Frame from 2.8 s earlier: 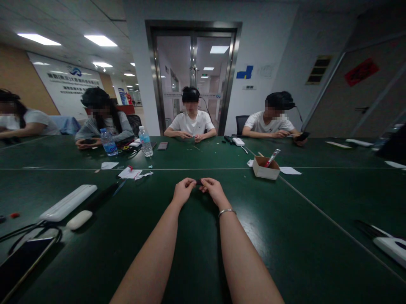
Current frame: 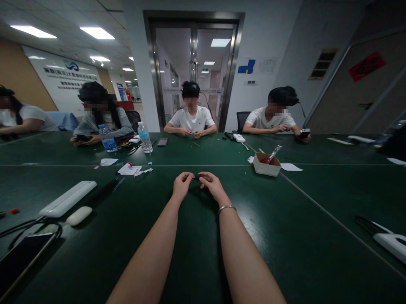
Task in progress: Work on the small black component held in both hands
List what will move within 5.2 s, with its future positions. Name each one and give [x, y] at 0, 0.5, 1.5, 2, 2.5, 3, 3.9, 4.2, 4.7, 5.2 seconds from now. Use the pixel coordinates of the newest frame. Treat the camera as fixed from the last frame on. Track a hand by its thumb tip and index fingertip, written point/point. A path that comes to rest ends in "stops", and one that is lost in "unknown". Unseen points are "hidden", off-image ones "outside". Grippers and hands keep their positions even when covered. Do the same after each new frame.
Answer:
left hand: [192, 175]/[193, 176] [195, 177]/[193, 172] [194, 176]/[194, 178] [190, 172]/[189, 186] [196, 177]/[195, 173] [194, 175]/[194, 175] [194, 175]/[194, 175] [193, 174]/[192, 177] [192, 173]/[191, 181] [190, 173]/[190, 183]

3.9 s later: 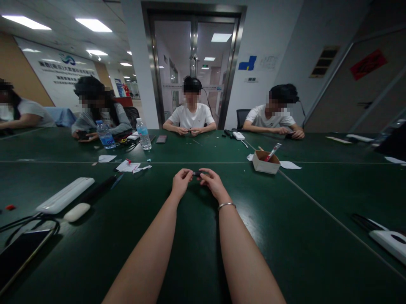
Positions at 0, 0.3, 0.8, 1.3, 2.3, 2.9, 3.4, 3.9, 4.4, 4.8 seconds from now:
left hand: [193, 172]/[193, 173] [193, 171]/[192, 174] [191, 171]/[190, 178] [190, 170]/[189, 180] [192, 173]/[191, 173] [191, 171]/[191, 170] [194, 173]/[193, 173] [194, 175]/[194, 173] [191, 172]/[190, 180] [189, 170]/[189, 182]

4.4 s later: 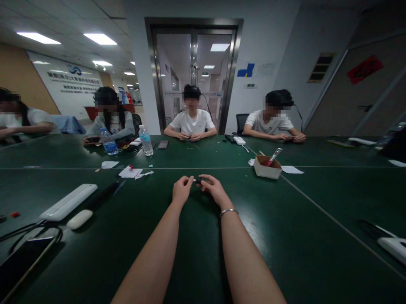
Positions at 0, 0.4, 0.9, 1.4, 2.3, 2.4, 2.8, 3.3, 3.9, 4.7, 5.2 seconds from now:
left hand: [193, 177]/[192, 185] [191, 176]/[191, 187] [191, 176]/[191, 186] [193, 177]/[193, 184] [196, 180]/[195, 180] [196, 179]/[195, 179] [195, 178]/[195, 181] [196, 179]/[195, 183] [196, 179]/[196, 181] [194, 179]/[195, 178] [194, 180]/[194, 177]

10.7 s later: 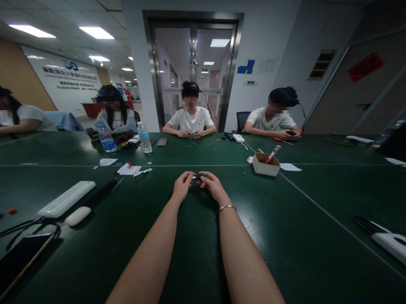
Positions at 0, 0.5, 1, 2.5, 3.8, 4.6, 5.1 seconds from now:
left hand: [192, 175]/[195, 175] [192, 177]/[193, 175] [193, 177]/[195, 175] [192, 176]/[194, 176] [192, 174]/[193, 180] [188, 174]/[189, 186] [190, 174]/[190, 185]

